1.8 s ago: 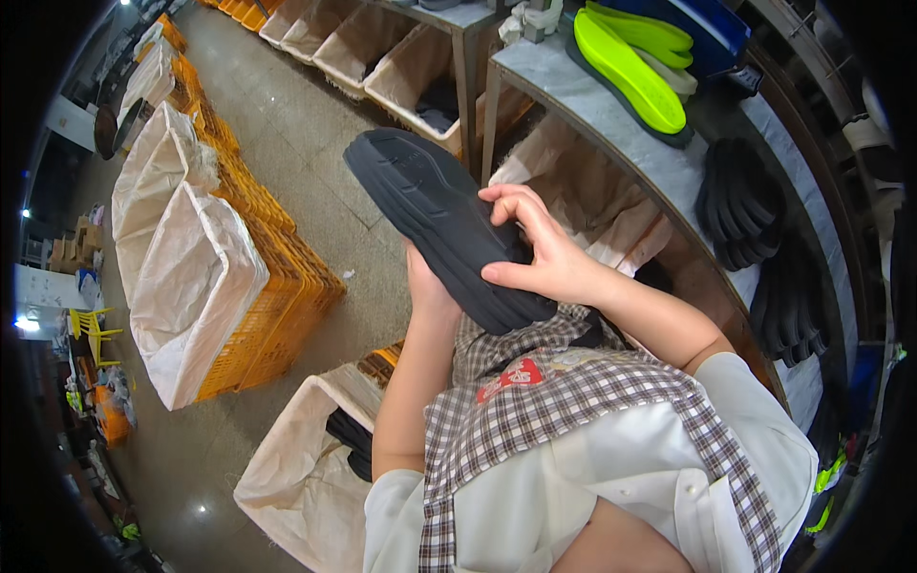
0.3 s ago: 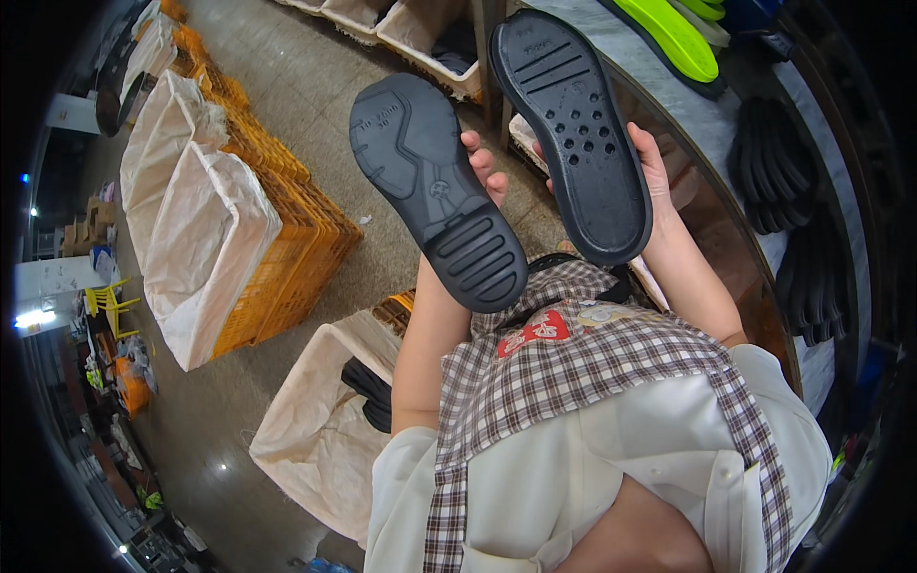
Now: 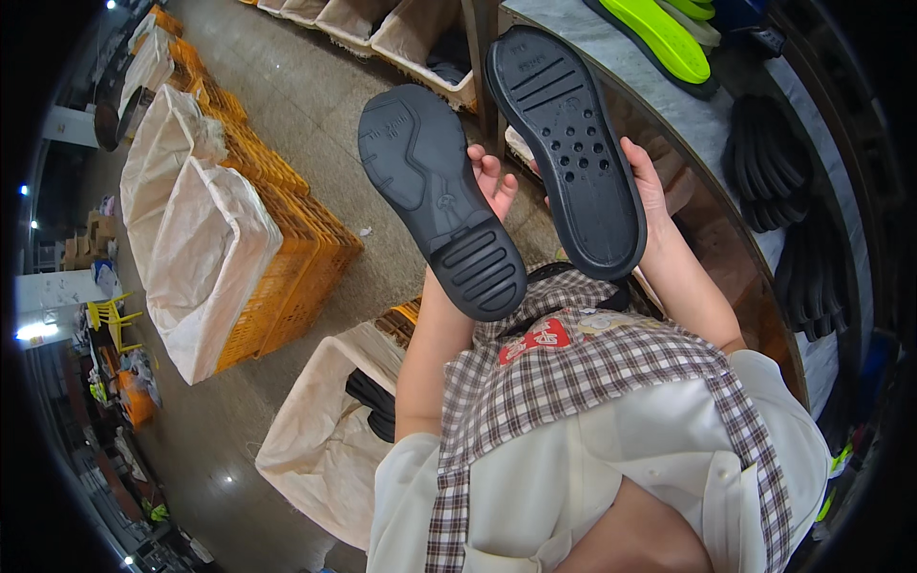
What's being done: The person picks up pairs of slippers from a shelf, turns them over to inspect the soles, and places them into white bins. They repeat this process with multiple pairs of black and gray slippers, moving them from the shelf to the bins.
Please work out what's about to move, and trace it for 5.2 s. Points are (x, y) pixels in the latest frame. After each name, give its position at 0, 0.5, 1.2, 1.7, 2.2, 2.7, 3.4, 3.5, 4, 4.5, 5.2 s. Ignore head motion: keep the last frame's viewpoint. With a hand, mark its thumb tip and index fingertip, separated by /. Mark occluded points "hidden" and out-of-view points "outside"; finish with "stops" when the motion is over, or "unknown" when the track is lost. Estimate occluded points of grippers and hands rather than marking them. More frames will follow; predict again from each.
stack of black slipper soles: (438, 201) (476, 206) (478, 182) (480, 192) (534, 197) (527, 212) (590, 158) (588, 173) stops
single black slipper sole: (570, 152) (506, 191) hidden hidden hidden hidden hidden hidden hidden hidden hidden
pair of black slipper soles: (810, 272) (810, 272) (810, 272) (826, 211) (577, 178) (533, 219) hidden hidden hidden hidden hidden
left hand: (434, 170)/(457, 147) (453, 163)/(511, 144) (455, 152)/(497, 132) (459, 162)/(501, 145) (511, 169)/(549, 158) (526, 230)/(471, 189) (527, 351)/(505, 349) (528, 355)/(506, 352) (527, 357)/(506, 354) (509, 314)/(488, 302) (489, 264)/(480, 259)
right hand: (622, 135)/(561, 137) (584, 186)/(574, 133) (803, 202)/(794, 213) (830, 249)/(826, 243) (609, 263)/(623, 189) (535, 195)/(528, 140) (589, 147)/(582, 126) (582, 162)/(577, 142) (584, 197)/(583, 168) (567, 167)/(563, 153) (778, 61)/(775, 63)

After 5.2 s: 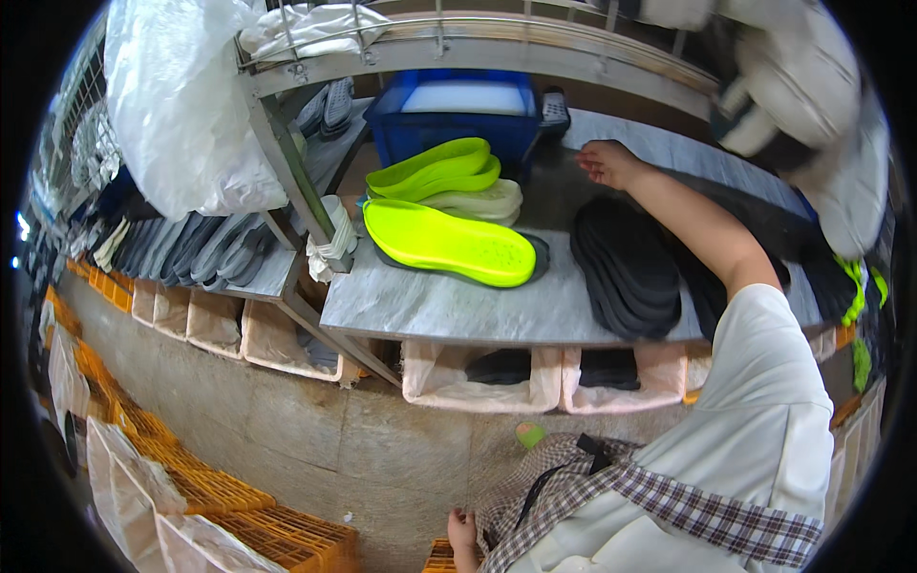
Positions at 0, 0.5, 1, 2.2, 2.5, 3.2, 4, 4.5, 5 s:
stack of black slipper soles: (553, 112) (562, 109) (594, 123) (404, 556) (400, 553) (426, 550) outside outside (411, 553)
single black slipper sole: hidden hidden hidden hidden hidden hidden (418, 518) outside hidden
left hand: (469, 513)/(458, 512) (517, 527)/(507, 531) (496, 520)/(486, 519) (361, 538)/(385, 502) (368, 544)/(374, 510) (395, 536)/(345, 516) outside/(370, 547) (400, 558)/(409, 532) (384, 554)/(358, 532)
right hand: (580, 146)/(578, 150) (549, 129)/(549, 130) (624, 127)/(617, 130) outside/(428, 540) outside/(417, 496) (468, 527)/(425, 531) (475, 504)/(410, 503) outside outside/(417, 517)

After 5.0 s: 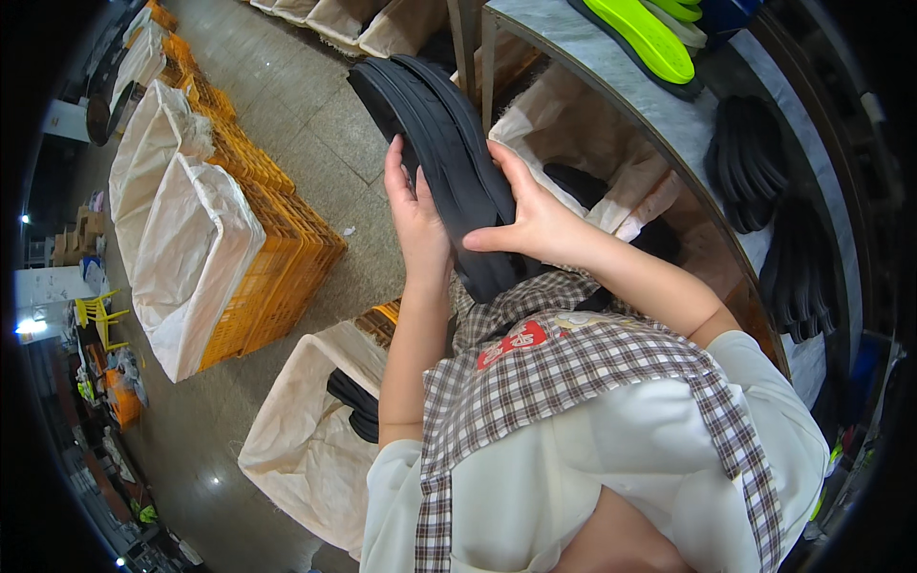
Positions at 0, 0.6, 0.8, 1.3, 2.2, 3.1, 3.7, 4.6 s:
stack of black slipper soles: (447, 172) (397, 205) (408, 195) (472, 187) (487, 186) (429, 221) (486, 234) (566, 160)
single black slipper sole: (470, 165) (521, 146) (517, 148) (492, 178) hidden hidden hidden hidden
pair of black slipper soles: (749, 150) (749, 150) (749, 150) (749, 150) (558, 135) (443, 216) hidden hidden
left hand: (413, 167)/(403, 143) (383, 177)/(414, 146) (424, 165)/(458, 139) (464, 163)/(494, 163) (506, 169)/(538, 155) (410, 215)/(405, 189) (502, 262)/(486, 221) (520, 374)/(488, 370)
right hand: (470, 244)/(482, 142) (568, 161)/(526, 127) (553, 179)/(525, 136) (786, 144)/(817, 138) (601, 268)/(605, 260) (463, 199)/(462, 133) (531, 249)/(506, 207) (571, 169)/(578, 144)

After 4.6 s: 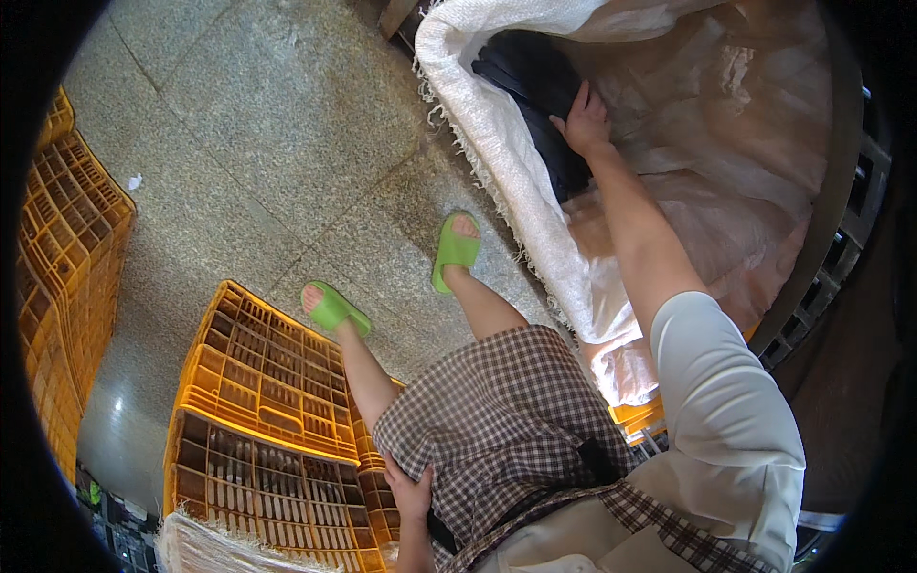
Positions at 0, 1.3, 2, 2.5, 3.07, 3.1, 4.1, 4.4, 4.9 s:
left hand: (431, 468)/(382, 452) (186, 561)/(129, 495) unknown

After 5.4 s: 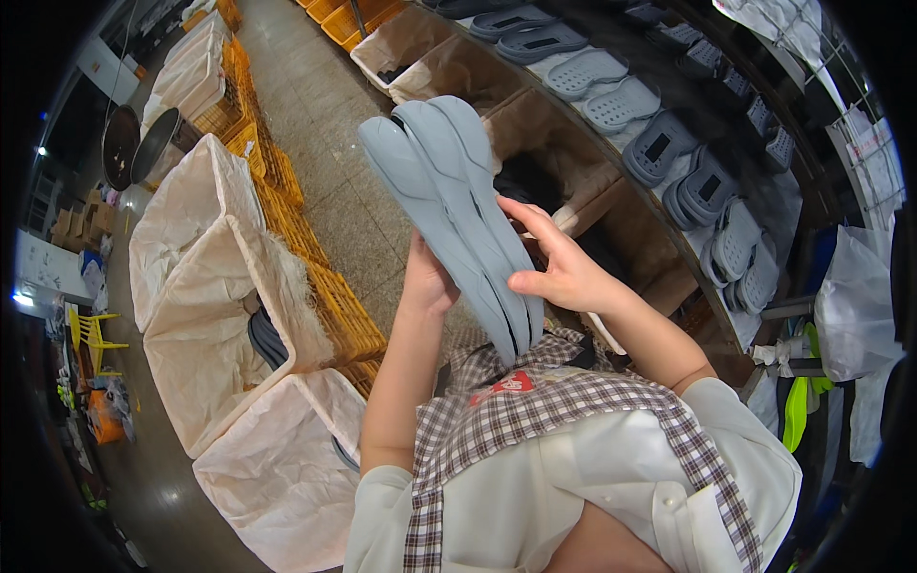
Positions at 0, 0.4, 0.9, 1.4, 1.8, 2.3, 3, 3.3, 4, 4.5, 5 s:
stack of gray slipper soles: (458, 226) (466, 221) (468, 222) (488, 208) (503, 219) (505, 230) (517, 248) hidden hidden hidden (531, 283)
pair of gray slipper soles: (758, 275) (758, 275) (758, 275) (758, 275) (758, 275) (758, 275) (758, 275) (758, 275) (757, 284) (779, 288) (590, 277)
left hand: (427, 216)/(470, 197) (425, 213)/(470, 195) (461, 216)/(462, 192) (457, 223)/(461, 197) (468, 240)/(478, 210) (476, 256)/(499, 235) (466, 269)/(489, 257) unknown
right hand: (508, 286)/(500, 200) (500, 271)/(503, 201) (506, 243)/(504, 170) (542, 249)/(525, 206) (556, 273)/(539, 217) (561, 292)/(547, 223) (566, 282)/(553, 237) (744, 285)/(761, 277) (761, 285)/(751, 289) (774, 306)/(790, 300) (601, 302)/(623, 240)

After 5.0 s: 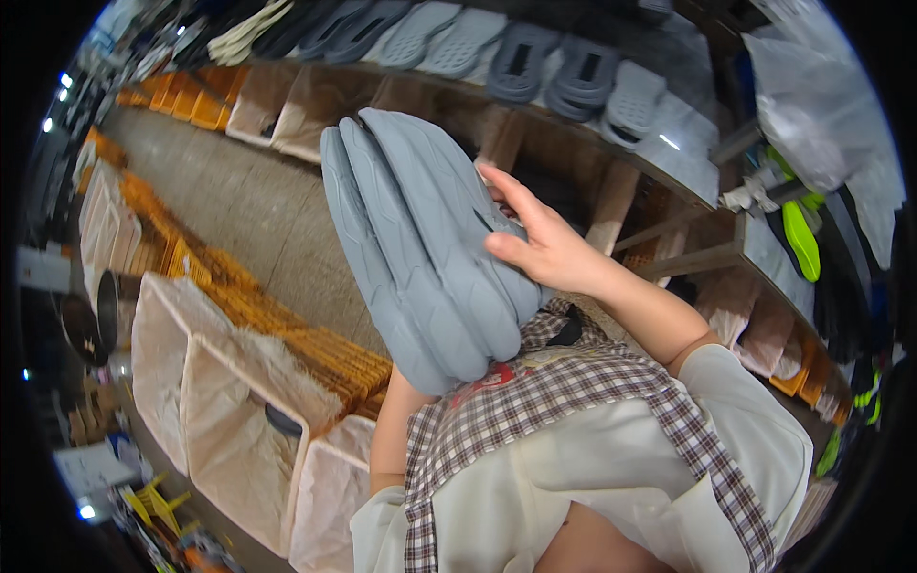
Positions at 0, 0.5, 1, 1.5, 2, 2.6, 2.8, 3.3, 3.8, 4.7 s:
stack of gray slipper soles: (401, 261) (359, 345) (378, 413) (377, 429) (451, 390) (374, 537) (381, 502) (388, 474) (364, 496) hidden
pair of gray slipper soles: (466, 222) (396, 295) (378, 360) (366, 389) hidden hidden hidden hidden hidden hidden
right hand: (484, 239)/(482, 169) (414, 265)/(386, 258) (377, 362)/(342, 338) (374, 387)/(328, 366) (396, 382)/(420, 397) (353, 476)/(336, 479) (378, 474)/(364, 477) (385, 474)/(377, 474) (371, 469)/(351, 469) (659, 29)/(656, 32)

